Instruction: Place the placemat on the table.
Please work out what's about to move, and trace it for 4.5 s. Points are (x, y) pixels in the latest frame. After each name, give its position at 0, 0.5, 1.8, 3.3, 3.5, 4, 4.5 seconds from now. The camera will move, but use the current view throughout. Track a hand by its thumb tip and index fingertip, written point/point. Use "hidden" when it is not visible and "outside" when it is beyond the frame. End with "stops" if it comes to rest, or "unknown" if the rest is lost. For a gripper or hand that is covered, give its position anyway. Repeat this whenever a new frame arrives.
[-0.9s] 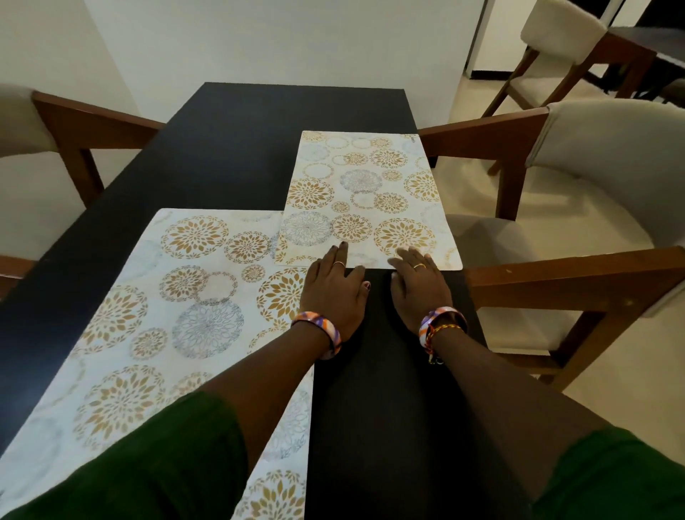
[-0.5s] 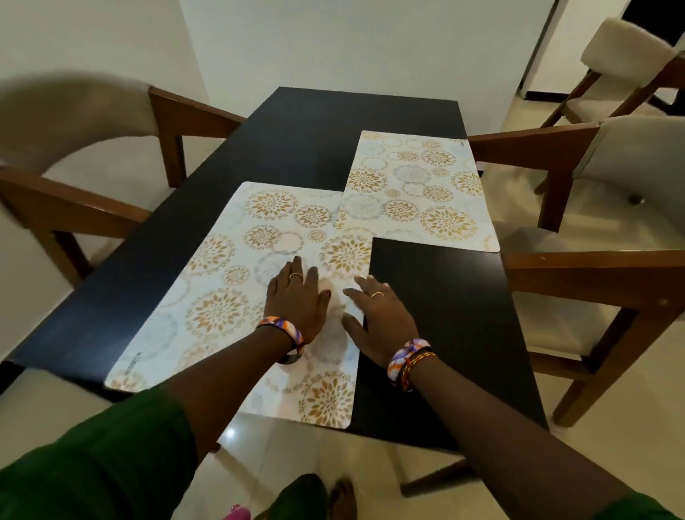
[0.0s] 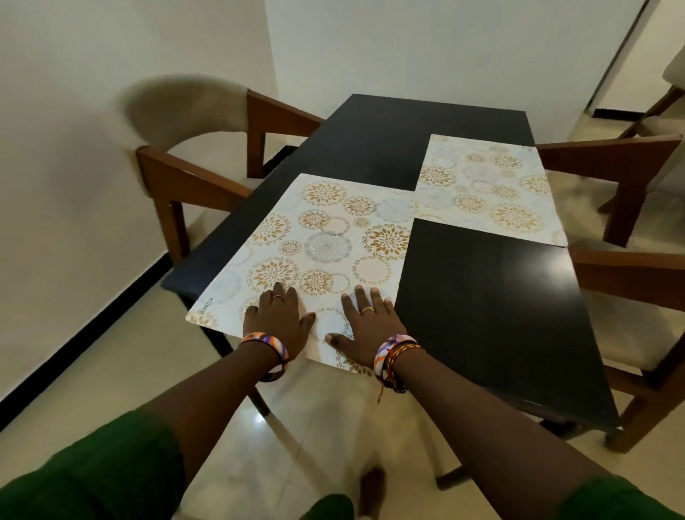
white placemat with gold floral circles: (319, 255) (300, 217) (344, 163) (333, 155) stops
left hand: (310, 308)/(288, 281) (291, 253)/(274, 232) (335, 179)/(322, 166) (529, 296)/(522, 267) (566, 306)/(558, 276) (562, 276)/(547, 266) outside
right hand: (324, 330)/(342, 288) (304, 268)/(318, 238) (346, 195)/(356, 176) (542, 336)/(529, 301) (580, 360)/(561, 322) (638, 326)/(611, 288) outside

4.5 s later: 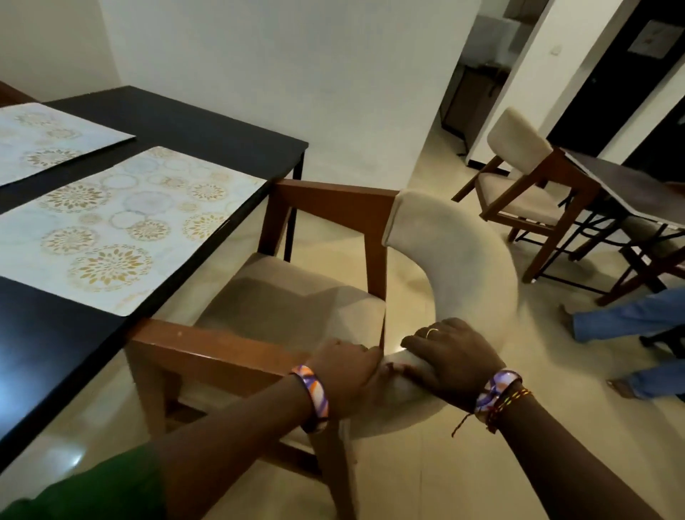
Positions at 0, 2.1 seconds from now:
left hand: (396, 368)/(375, 359) (485, 292)/(461, 279)

